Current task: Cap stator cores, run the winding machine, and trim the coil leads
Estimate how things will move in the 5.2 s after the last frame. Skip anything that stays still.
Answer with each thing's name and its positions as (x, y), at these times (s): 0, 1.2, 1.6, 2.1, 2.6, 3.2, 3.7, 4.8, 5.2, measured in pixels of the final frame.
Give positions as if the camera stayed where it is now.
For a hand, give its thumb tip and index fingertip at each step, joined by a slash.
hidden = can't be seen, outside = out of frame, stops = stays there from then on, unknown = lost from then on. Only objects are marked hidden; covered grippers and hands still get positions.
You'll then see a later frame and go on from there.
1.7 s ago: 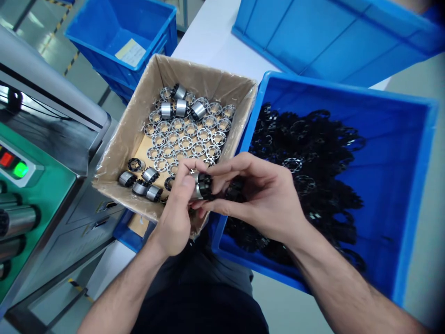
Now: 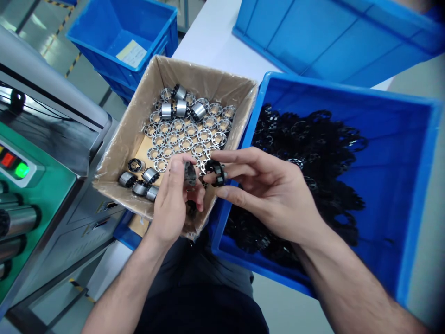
steel stator core: (190, 176) hidden hidden hidden (128, 164) stops
steel stator core: hidden hidden hidden (178, 130) (197, 179) (193, 181) (192, 184) (180, 179) (188, 186)
steel stator core: hidden hidden hidden (181, 155) (196, 204) (199, 205) (197, 205) (186, 199) (190, 204)
black plastic end cap: hidden hidden hidden (247, 153) (267, 142) (205, 180) (203, 184) (188, 192) (182, 195)
black plastic end cap: hidden hidden hidden hidden hidden hidden (218, 189) (228, 185) (213, 178)
left hand: (187, 153)/(197, 163) (145, 159)/(140, 156) (149, 151)/(157, 143) (180, 153)/(169, 143) (196, 154)/(207, 168) (188, 164)/(211, 161) (181, 162)/(215, 166) (185, 153)/(193, 172) (223, 181)/(205, 187)
right hand: (209, 193)/(207, 159) (246, 156)/(248, 141) (231, 166)/(238, 144) (234, 159)/(242, 149) (252, 142)/(256, 138) (198, 196)/(206, 170) (200, 199)/(199, 180) (203, 211)/(218, 178) (204, 204)/(205, 174)

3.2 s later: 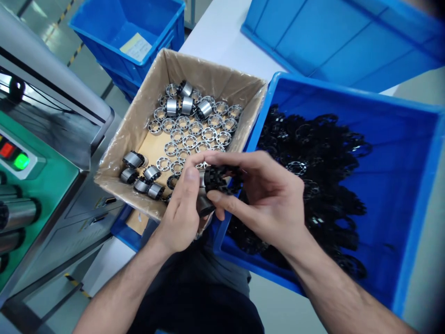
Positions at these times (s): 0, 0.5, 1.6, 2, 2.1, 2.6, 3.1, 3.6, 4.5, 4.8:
steel stator core: (201, 179) (200, 182) (188, 177) (196, 184) (205, 177) (208, 181) (161, 145) (162, 138) stops
steel stator core: (204, 204) (203, 204) (192, 197) (196, 202) (197, 204) (202, 207) (191, 187) (181, 169) (206, 181) (207, 183)
black plastic end cap: (213, 179) (209, 183) (194, 190) (188, 193) (201, 187) hidden hidden hidden hidden hidden
black plastic end cap: hidden (226, 189) (237, 185) (222, 177) (227, 178) (217, 183) hidden hidden hidden hidden
black plastic end cap: hidden hidden hidden hidden hidden hidden hidden (249, 170) (240, 172) (218, 183)
black plastic end cap: hidden hidden hidden hidden hidden hidden hidden hidden (268, 173) (252, 181)
left hand: (196, 162)/(218, 160) (189, 159)/(221, 165) (193, 150)/(198, 171) (233, 180)/(211, 186) (207, 162)/(214, 165) (204, 164)/(221, 167) (185, 153)/(171, 144) (200, 171)/(195, 143) (210, 171)/(219, 169) (204, 161)/(224, 155)
right hand: (204, 195)/(215, 168) (205, 198)/(207, 178) (209, 210)/(227, 177) (209, 203)/(213, 173) (213, 199)/(221, 164) (205, 205)/(214, 177) (256, 156)/(255, 145) (243, 177)/(238, 168) (240, 166)/(239, 159) (221, 173)/(216, 172)

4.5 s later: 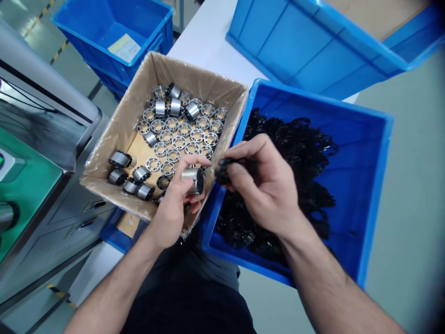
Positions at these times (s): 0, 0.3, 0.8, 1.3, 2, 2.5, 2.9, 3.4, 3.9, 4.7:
steel stator core: (193, 180) (193, 181) (194, 185) (201, 187) (193, 183) (197, 181) (196, 182) (195, 187) (141, 156) hidden
black plastic end cap: (224, 171) (203, 181) (202, 185) (210, 184) (191, 189) hidden hidden hidden hidden hidden
black plastic end cap: (248, 171) (234, 179) (238, 188) (254, 185) (215, 176) (206, 180) (204, 182) (203, 189) hidden hidden
left hand: (195, 170)/(205, 168) (190, 161)/(209, 155) (189, 165)/(209, 159) (199, 166)/(218, 172) (188, 155)/(200, 172) (191, 159)/(208, 167) (192, 161)/(209, 168) (201, 171)/(212, 167) (147, 157)/(139, 145) outside
right hand: (224, 165)/(222, 159) (207, 172)/(201, 171) (207, 177)/(204, 185) (219, 168)/(218, 177) (215, 171)/(212, 165) (210, 175)/(207, 170) (208, 176)/(210, 181) (206, 181)/(209, 189) (197, 180)/(188, 177) (178, 206)/(183, 187)

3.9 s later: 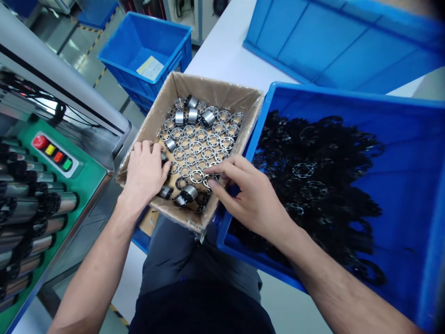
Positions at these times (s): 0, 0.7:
left hand: (168, 160)/(162, 150) outside/(98, 327)
right hand: (212, 180)/(204, 177) (194, 202)/(200, 187)

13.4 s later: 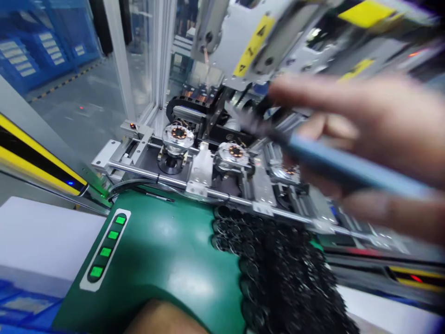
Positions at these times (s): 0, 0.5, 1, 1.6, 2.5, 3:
blue-handled cutting pliers: hidden (191, 270) (210, 294) stops
copper-wound stator: (179, 134) (179, 134) (179, 134) (172, 129) (137, 243) (133, 262)
copper-wound stator: (236, 151) (236, 151) (236, 151) (228, 146) (254, 123) (163, 258)

